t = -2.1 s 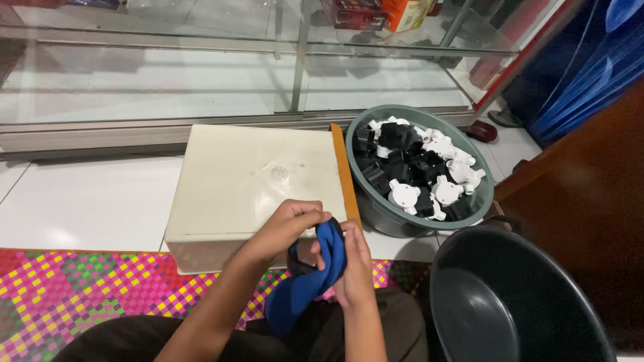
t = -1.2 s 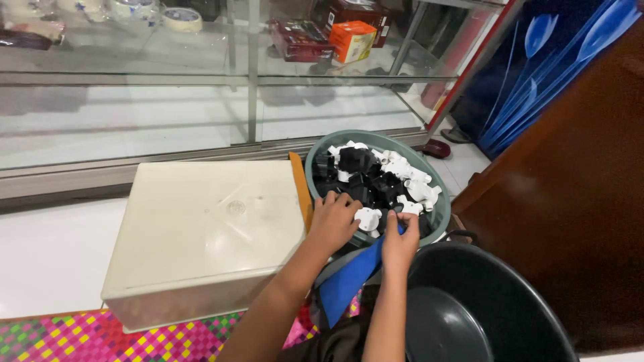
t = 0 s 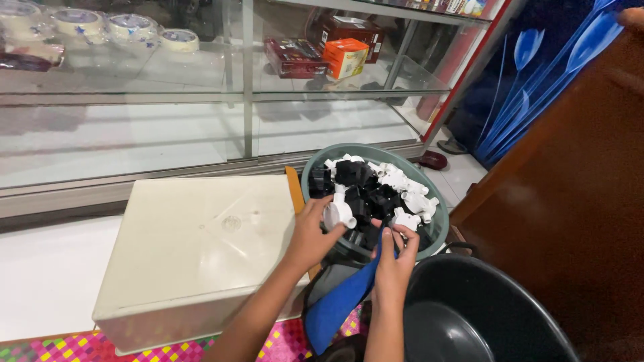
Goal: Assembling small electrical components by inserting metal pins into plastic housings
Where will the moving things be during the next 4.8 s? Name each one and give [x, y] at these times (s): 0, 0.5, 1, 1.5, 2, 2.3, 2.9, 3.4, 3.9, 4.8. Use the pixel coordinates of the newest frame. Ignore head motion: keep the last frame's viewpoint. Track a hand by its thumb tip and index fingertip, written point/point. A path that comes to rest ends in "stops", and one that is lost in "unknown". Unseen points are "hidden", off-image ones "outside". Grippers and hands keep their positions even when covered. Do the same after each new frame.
blue and dark gray cloth: [344, 295] [308, 297] [297, 289] [263, 293] [267, 293] [266, 293] [270, 292] [271, 291] [274, 293] [271, 303]
white round three-way junction box: [338, 213] [249, 240] [196, 234] [214, 233] [220, 234] [219, 234] [221, 235] [224, 236] [224, 236] [230, 238]
left hand: [341, 224]/[333, 195] [230, 241]/[255, 220] [179, 236]/[204, 215] [205, 233]/[226, 227] [215, 238]/[232, 223] [212, 239]/[231, 233] [215, 241]/[234, 228] [221, 244]/[236, 237] [222, 244]/[230, 229] [226, 248]/[229, 258]
right hand: [387, 232]/[394, 231] [315, 236]/[321, 237] [324, 242]/[328, 237] [215, 248]/[224, 239] [225, 242]/[228, 235] [222, 246]/[222, 238] [222, 245]/[225, 232] [230, 240]/[229, 230] [236, 243]/[236, 227] [235, 244]/[237, 234]

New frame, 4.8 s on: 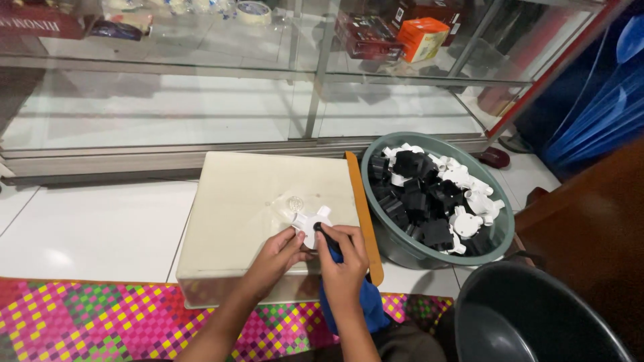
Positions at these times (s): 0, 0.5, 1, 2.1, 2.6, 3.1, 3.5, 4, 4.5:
blue and dark gray cloth: [354, 298] [344, 299] [322, 299] stops
left hand: [303, 234]/[305, 244] [298, 229]/[309, 230] [302, 233]/[312, 226] [303, 231]/[303, 214] [306, 239]/[311, 223] stops
right hand: [320, 234]/[323, 225] [310, 236]/[309, 224] [322, 231]/[322, 219] [312, 236]/[312, 220] [328, 231]/[326, 219] [316, 234]/[313, 225] [322, 231]/[326, 224] [324, 232]/[325, 230] [318, 234]/[318, 233]

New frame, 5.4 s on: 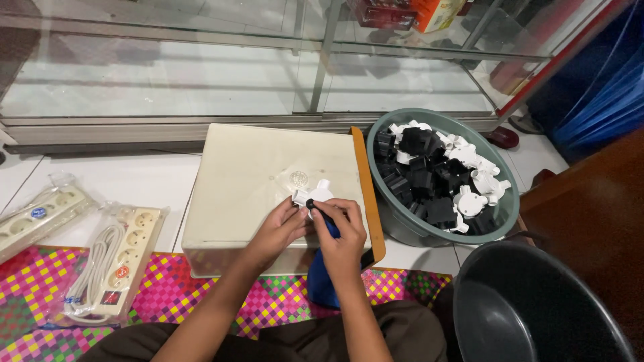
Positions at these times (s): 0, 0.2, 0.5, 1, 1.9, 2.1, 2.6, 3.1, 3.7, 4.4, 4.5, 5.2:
right hand: [314, 209]/[315, 203] [313, 210]/[313, 203] [324, 207]/[324, 199] [306, 213]/[307, 202] [315, 209]/[315, 199] [312, 212]/[309, 200] [329, 208]/[328, 194] [319, 210]/[318, 196] [323, 209]/[321, 197] [315, 211]/[314, 196] [313, 211]/[310, 198] [323, 208]/[323, 194]

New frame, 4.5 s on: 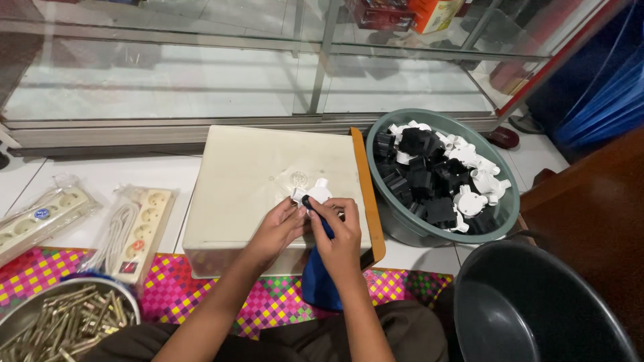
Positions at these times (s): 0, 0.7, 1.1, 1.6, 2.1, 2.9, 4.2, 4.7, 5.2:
right hand: [312, 211]/[309, 198] [322, 208]/[322, 193] [313, 211]/[313, 196] [318, 209]/[319, 199] [317, 209]/[320, 208] [324, 206]/[325, 202] [318, 212]/[316, 206] [327, 208]/[326, 201] [315, 211]/[315, 203]

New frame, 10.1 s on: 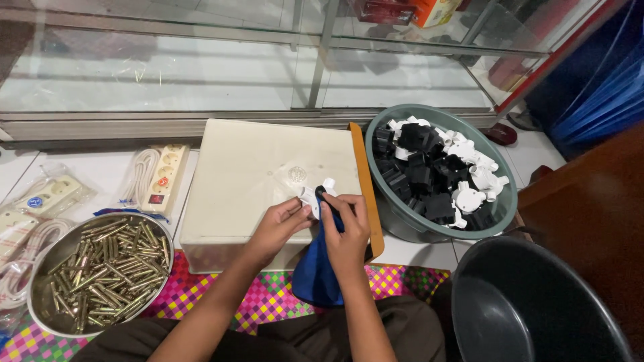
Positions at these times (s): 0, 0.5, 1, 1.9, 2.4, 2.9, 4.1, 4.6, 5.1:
white round three-way junction box: [317, 197] [314, 192] [313, 195] [312, 192] [315, 196] [310, 192] [309, 199] [300, 192] [303, 197]
left hand: [307, 210]/[311, 199] [303, 205]/[310, 199] [305, 204]/[313, 192] [302, 203]/[310, 195] [306, 209]/[308, 196] [302, 202]/[309, 188] [310, 212]/[310, 195] [297, 198]/[295, 185] [304, 208]/[292, 191]

